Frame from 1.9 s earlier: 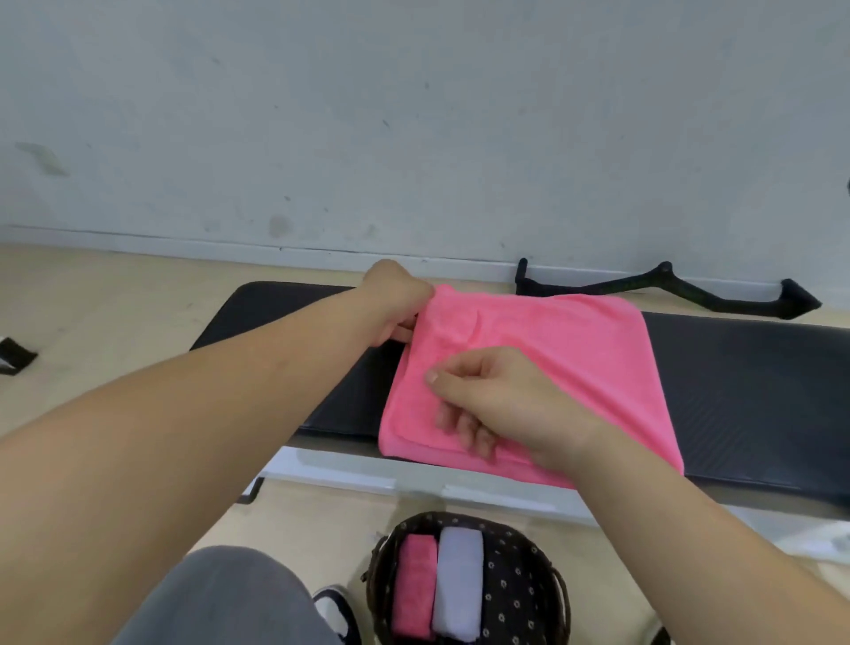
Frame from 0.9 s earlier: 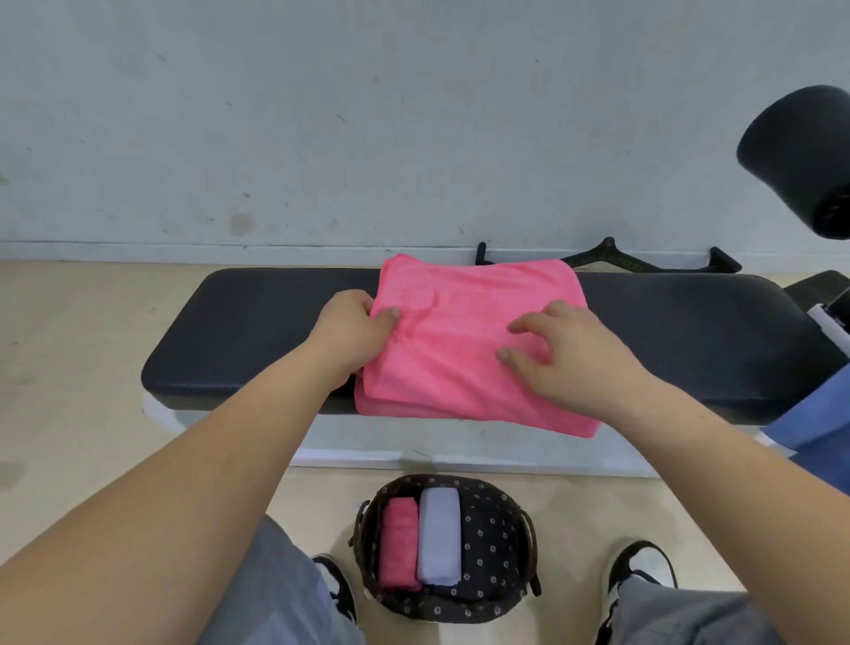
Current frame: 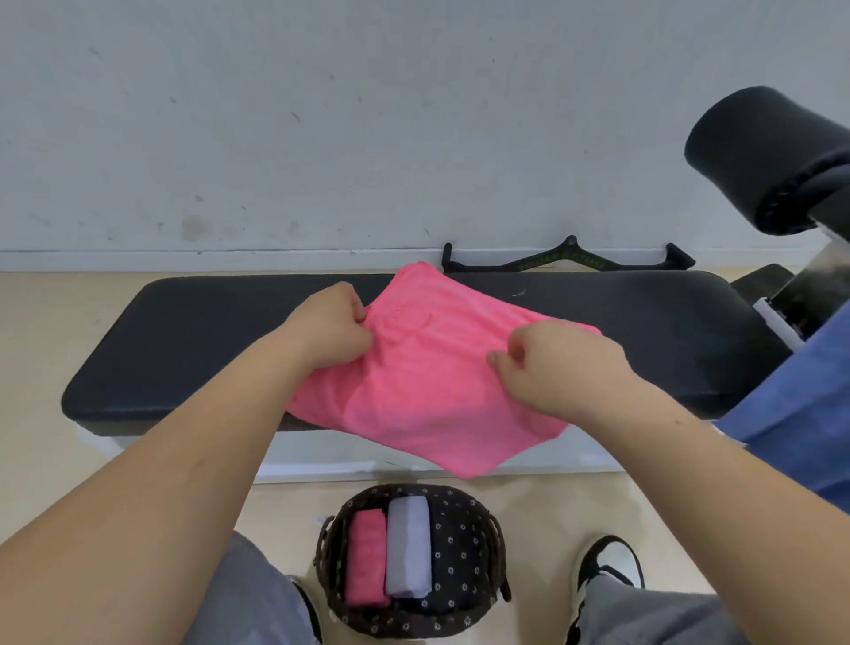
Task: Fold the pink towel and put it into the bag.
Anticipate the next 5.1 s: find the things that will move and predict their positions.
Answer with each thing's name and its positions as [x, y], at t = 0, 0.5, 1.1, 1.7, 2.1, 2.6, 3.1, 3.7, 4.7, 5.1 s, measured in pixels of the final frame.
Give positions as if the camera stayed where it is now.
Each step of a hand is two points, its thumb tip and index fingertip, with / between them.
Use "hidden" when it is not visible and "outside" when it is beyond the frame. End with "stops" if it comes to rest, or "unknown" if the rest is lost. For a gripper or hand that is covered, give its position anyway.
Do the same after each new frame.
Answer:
bright pink towel: [438, 372] [455, 358] [501, 337] [495, 334] [497, 379] [477, 365] [472, 356] [497, 356] [512, 357] [486, 347]
left hand: [355, 334]/[356, 330] [454, 336]/[447, 329] [489, 414]/[526, 361] [386, 375]/[390, 388] [363, 365]/[377, 364] [391, 336]/[375, 316] [382, 311]/[381, 312] [488, 289]/[483, 290] [485, 335]/[450, 343] [466, 307]/[448, 307]
right hand: [496, 349]/[519, 359] [518, 353]/[524, 323] [527, 383]/[539, 347] [623, 401]/[607, 402] [629, 346]/[611, 353] [573, 307]/[567, 324] [554, 297]/[565, 303] [551, 330]/[553, 351] [554, 326]/[561, 342] [488, 380]/[498, 328]

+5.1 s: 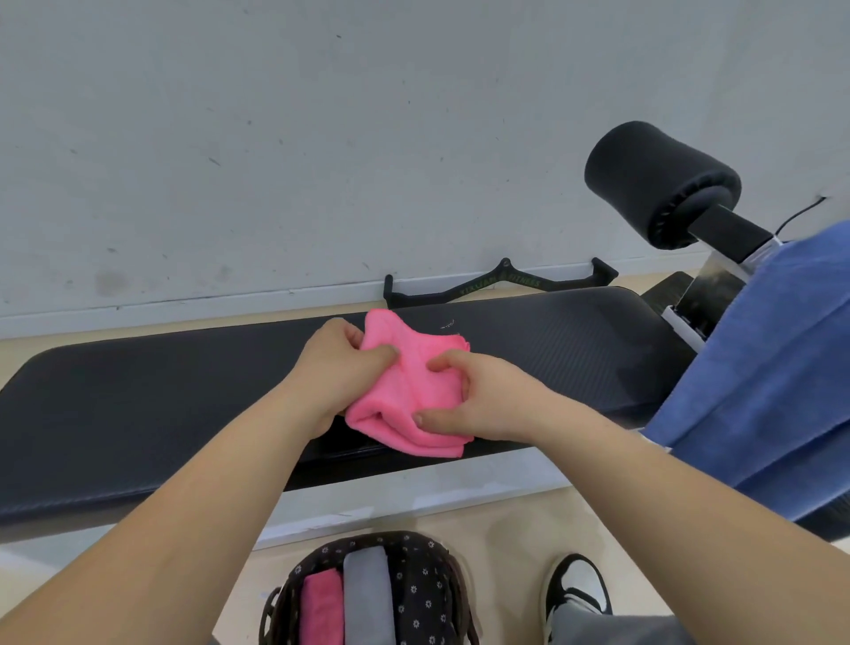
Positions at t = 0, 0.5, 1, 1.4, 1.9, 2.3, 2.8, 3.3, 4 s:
bright pink towel: [413, 386] [454, 394] [445, 392] [438, 424] [421, 593] [411, 589] [420, 610] [423, 613] [415, 616]
blue towel: [770, 366] [770, 366] [770, 366] [770, 366] [770, 366] [770, 366] [770, 366] [770, 366] outside
left hand: [388, 347]/[371, 348] [481, 353]/[469, 367] [452, 369]/[417, 384] [436, 415]/[449, 394] [403, 560]/[407, 554] [384, 580]/[388, 561] [404, 643]/[415, 572] [415, 585]/[418, 578] [729, 385]/[710, 380]
right hand: [415, 421]/[426, 363] [493, 385]/[460, 369] [461, 378]/[471, 390] [442, 443]/[426, 427] [437, 635]/[422, 605] [423, 612]/[417, 600] [417, 595]/[411, 606] [453, 553]/[442, 564] [799, 316]/[771, 312]

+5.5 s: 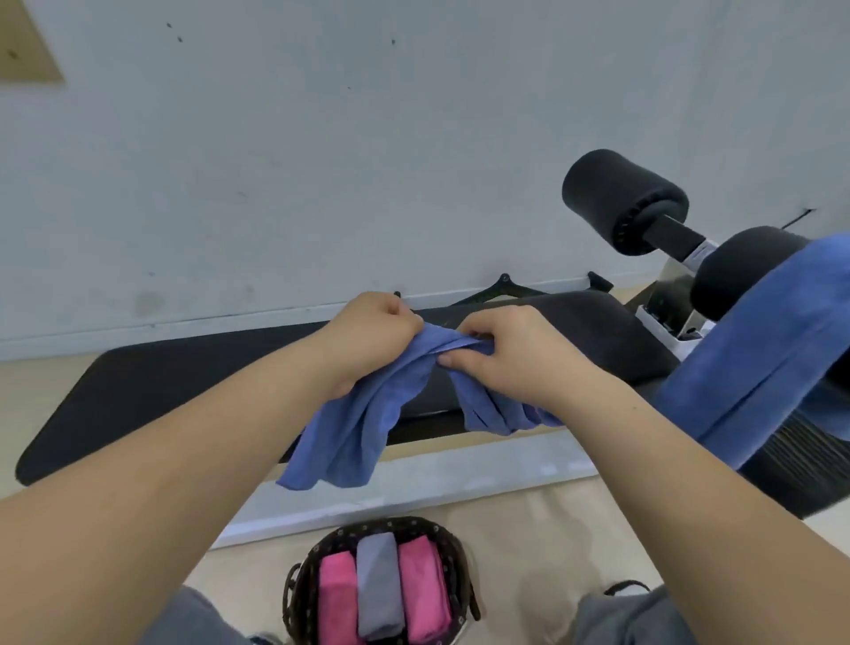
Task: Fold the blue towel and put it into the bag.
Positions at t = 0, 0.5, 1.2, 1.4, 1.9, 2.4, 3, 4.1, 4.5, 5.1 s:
blue towel: [405, 386] [428, 407] [409, 515] [416, 500] [402, 407] [382, 417] [379, 432] [364, 384] [343, 383] [365, 377]
left hand: [412, 327]/[411, 343] [397, 354]/[400, 331] [369, 380]/[370, 385] [353, 382]/[360, 382] [247, 385]/[243, 409] [165, 356]/[186, 353] [255, 377]/[267, 378] [284, 325]/[289, 305] [447, 366]/[415, 379] [471, 305]/[471, 303]
right hand: [449, 349]/[466, 362] [395, 335]/[396, 346] [383, 395]/[416, 407] [410, 446]/[437, 445] [517, 346]/[498, 351] [490, 333]/[477, 328] [465, 337]/[458, 335] [440, 299]/[437, 284] [469, 362]/[480, 367] [513, 360]/[510, 371]

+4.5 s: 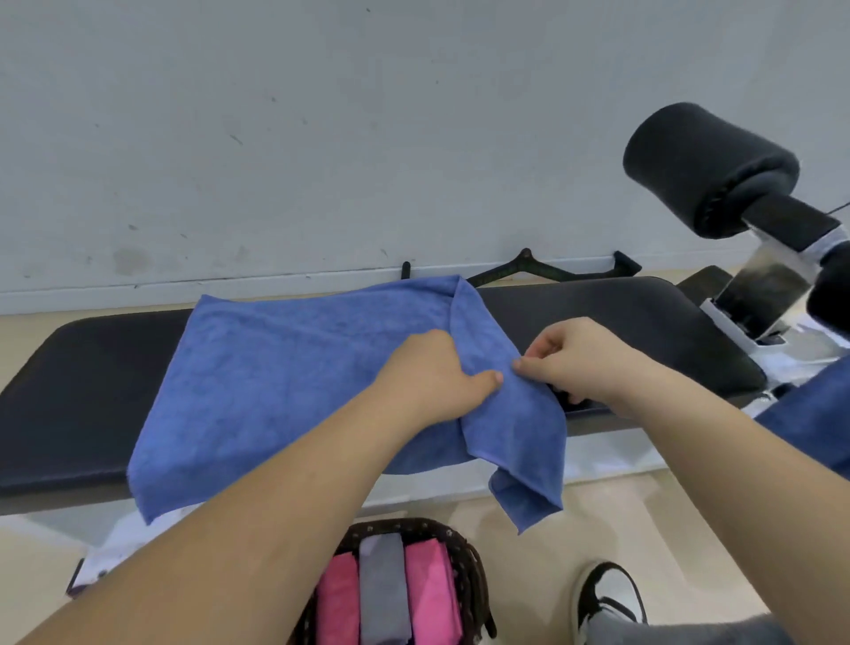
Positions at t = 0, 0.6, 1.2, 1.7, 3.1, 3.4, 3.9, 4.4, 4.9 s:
blue towel: [359, 383] [389, 380] [459, 383] [499, 379] [500, 372] [412, 374] [413, 368] [398, 378] [431, 380]
left hand: [491, 370]/[453, 387] [527, 295]/[528, 292] [582, 307]/[567, 273] [604, 247]/[613, 243] [551, 236]/[559, 241] [407, 244]/[416, 246] [281, 307]/[278, 292] [289, 333]/[285, 336] [344, 309]/[334, 321]
right hand: [515, 365]/[529, 371] [575, 367]/[567, 378] [644, 330]/[658, 335] [692, 345]/[685, 355] [616, 306]/[615, 332] [432, 314]/[443, 341] [311, 358]/[308, 374] [451, 359]/[462, 353] [492, 356]/[504, 345]

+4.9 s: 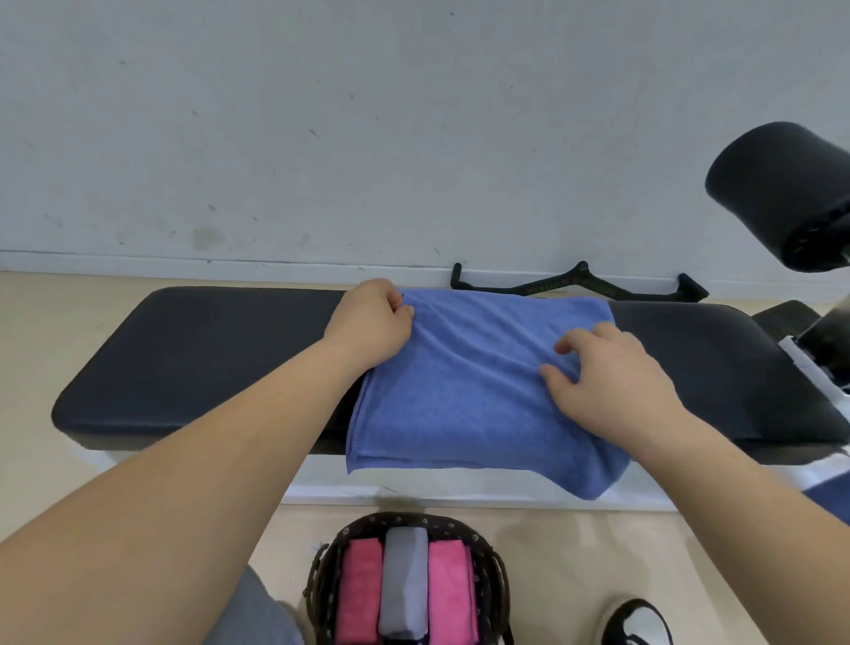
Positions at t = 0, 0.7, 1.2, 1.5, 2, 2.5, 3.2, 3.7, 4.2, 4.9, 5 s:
blue towel: [481, 383] [468, 384] [467, 391] [460, 385] [465, 386] [457, 386] [448, 391] [462, 395] [466, 396] [455, 351] [455, 331]
left hand: [404, 304]/[393, 314] [366, 366]/[342, 378] [348, 406]/[334, 395] [342, 371]/[323, 379] [385, 296]/[370, 295] [360, 274]/[350, 267] [373, 347]/[366, 352] [387, 313]/[395, 290] [355, 320]/[365, 314] [336, 249]/[351, 240] [337, 242]/[349, 224]
right hand: [547, 367]/[559, 357] [468, 373]/[479, 340] [417, 385]/[430, 347] [399, 370]/[412, 332] [401, 331]/[412, 316] [396, 337]/[417, 307] [488, 352]/[522, 346] [529, 355]/[530, 352] [543, 327]/[549, 332] [551, 261]/[555, 252] [557, 246]/[554, 219]

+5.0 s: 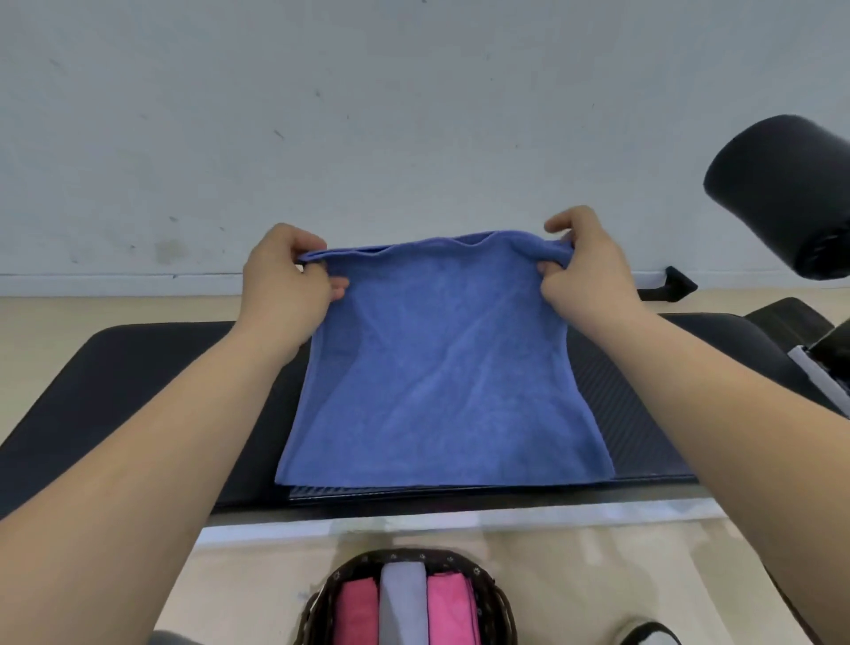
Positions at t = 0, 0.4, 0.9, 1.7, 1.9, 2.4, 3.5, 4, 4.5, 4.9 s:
blue towel: [445, 366] [444, 415] [444, 432] [427, 411] [422, 416] [510, 431] [493, 405] [530, 417] [524, 416] [484, 491]
left hand: [305, 271]/[318, 251] [271, 371]/[304, 369] [279, 444]/[304, 464] [355, 384]/[345, 373] [328, 357]/[327, 364] [534, 377]/[523, 372] [483, 361]/[460, 356] [553, 374]/[550, 352] [551, 386]/[515, 392] [502, 445]/[500, 431]
right hand: [553, 265]/[549, 235] [593, 385]/[576, 376] [586, 447]/[570, 443] [486, 426]/[489, 373] [509, 388]/[513, 389] [571, 367]/[555, 403] [491, 437]/[499, 381] [567, 392]/[546, 409] [541, 401]/[536, 416] [502, 508]/[491, 479]

